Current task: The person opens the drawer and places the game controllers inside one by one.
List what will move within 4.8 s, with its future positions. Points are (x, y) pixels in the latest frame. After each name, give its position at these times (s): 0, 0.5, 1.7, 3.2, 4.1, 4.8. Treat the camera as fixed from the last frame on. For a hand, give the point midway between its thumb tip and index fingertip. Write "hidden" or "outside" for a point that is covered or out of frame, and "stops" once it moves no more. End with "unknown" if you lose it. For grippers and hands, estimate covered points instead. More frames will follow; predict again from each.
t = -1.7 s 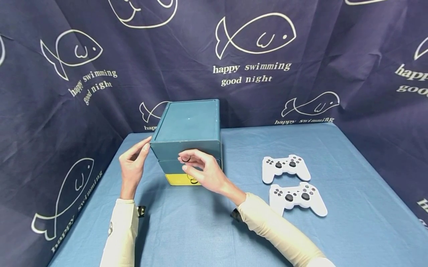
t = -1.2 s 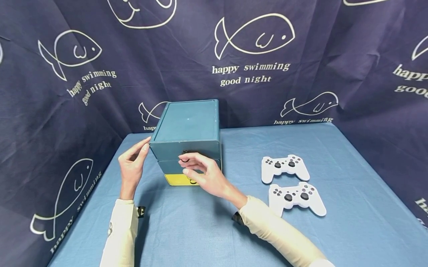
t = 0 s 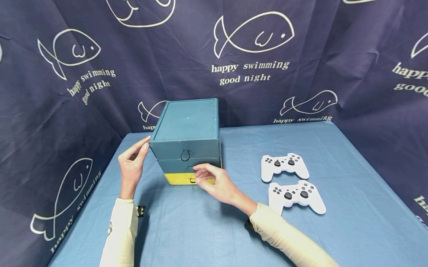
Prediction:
teal drawer with ring pull: (187, 165) (187, 165) (189, 164) (188, 171) (188, 179) (187, 184)
right hand: (199, 176) (194, 178) (188, 180) (187, 189) (187, 205) (187, 212)

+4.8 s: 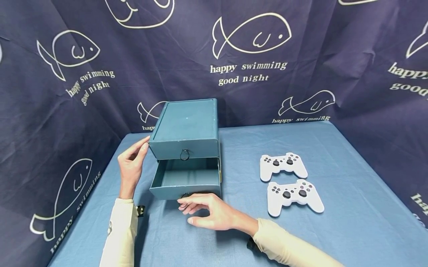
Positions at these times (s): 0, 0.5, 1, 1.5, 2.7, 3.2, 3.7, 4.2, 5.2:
right hand: (187, 212) (186, 216) (186, 220) (186, 221) (205, 221) (241, 196) (281, 171) (305, 159) (304, 158)

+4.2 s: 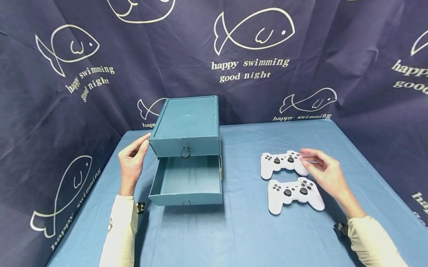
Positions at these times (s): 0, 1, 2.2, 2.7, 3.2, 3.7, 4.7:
right hand: (307, 157) (305, 156) (299, 161) (299, 162) (300, 163) (302, 160) (302, 157)

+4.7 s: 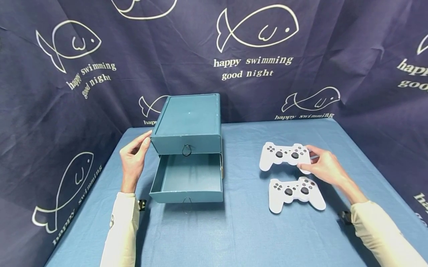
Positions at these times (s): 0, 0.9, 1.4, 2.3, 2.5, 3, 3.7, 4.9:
white game controller: (286, 155) (276, 160) (265, 162) (231, 163) (224, 163) (214, 164) (205, 163) (192, 163)
right hand: (304, 156) (297, 161) (285, 164) (252, 166) (246, 166) (238, 164) (228, 164) (216, 164)

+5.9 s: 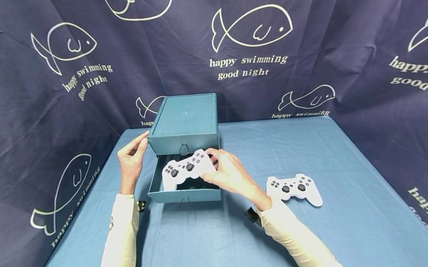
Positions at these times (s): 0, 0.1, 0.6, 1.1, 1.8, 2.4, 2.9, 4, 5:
right hand: (207, 168) (206, 168) (205, 169) (204, 170) (206, 166) (209, 169) (205, 186) (194, 216) (186, 215)

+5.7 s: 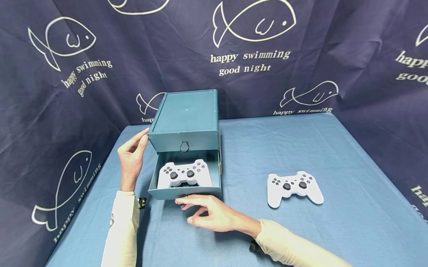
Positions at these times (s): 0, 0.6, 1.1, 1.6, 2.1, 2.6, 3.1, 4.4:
teal drawer with ring pull: (185, 189) (185, 185) (186, 176) (187, 170) (187, 164) (188, 160) (188, 159) (188, 156)
right hand: (186, 211) (185, 206) (185, 196) (185, 189) (186, 182) (186, 177) (186, 174) (187, 172)

